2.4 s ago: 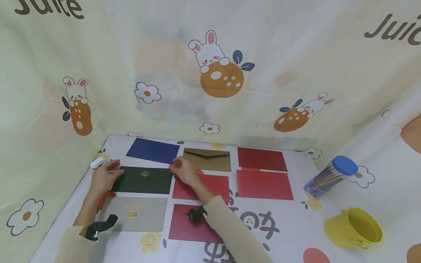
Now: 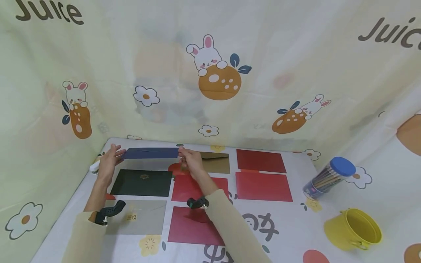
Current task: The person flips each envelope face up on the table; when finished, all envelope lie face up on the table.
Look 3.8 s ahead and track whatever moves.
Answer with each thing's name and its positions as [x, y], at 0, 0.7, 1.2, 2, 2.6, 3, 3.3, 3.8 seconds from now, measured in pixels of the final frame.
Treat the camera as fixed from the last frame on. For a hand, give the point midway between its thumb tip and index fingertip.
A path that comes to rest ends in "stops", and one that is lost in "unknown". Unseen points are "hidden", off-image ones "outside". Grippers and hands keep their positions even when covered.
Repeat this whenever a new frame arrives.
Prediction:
left hand: [128, 144] [141, 156] [140, 157] [149, 151] [223, 171] [244, 179] [246, 181] [245, 177]
right hand: [187, 149] [184, 156] [185, 158] [193, 156] [282, 168] [296, 179] stops

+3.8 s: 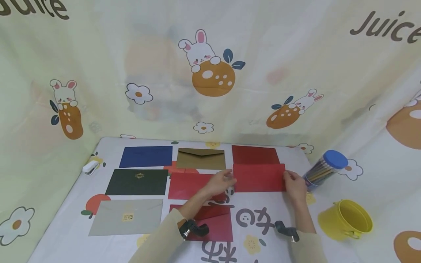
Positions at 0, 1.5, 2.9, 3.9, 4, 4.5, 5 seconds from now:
bright red envelope: [259, 178] [257, 191] stops
left hand: [240, 173] [234, 178] [235, 157] [226, 150] [226, 150] [229, 149] [231, 152]
right hand: [290, 170] [291, 185] [284, 162] [286, 152] [284, 153] [281, 156] [282, 160]

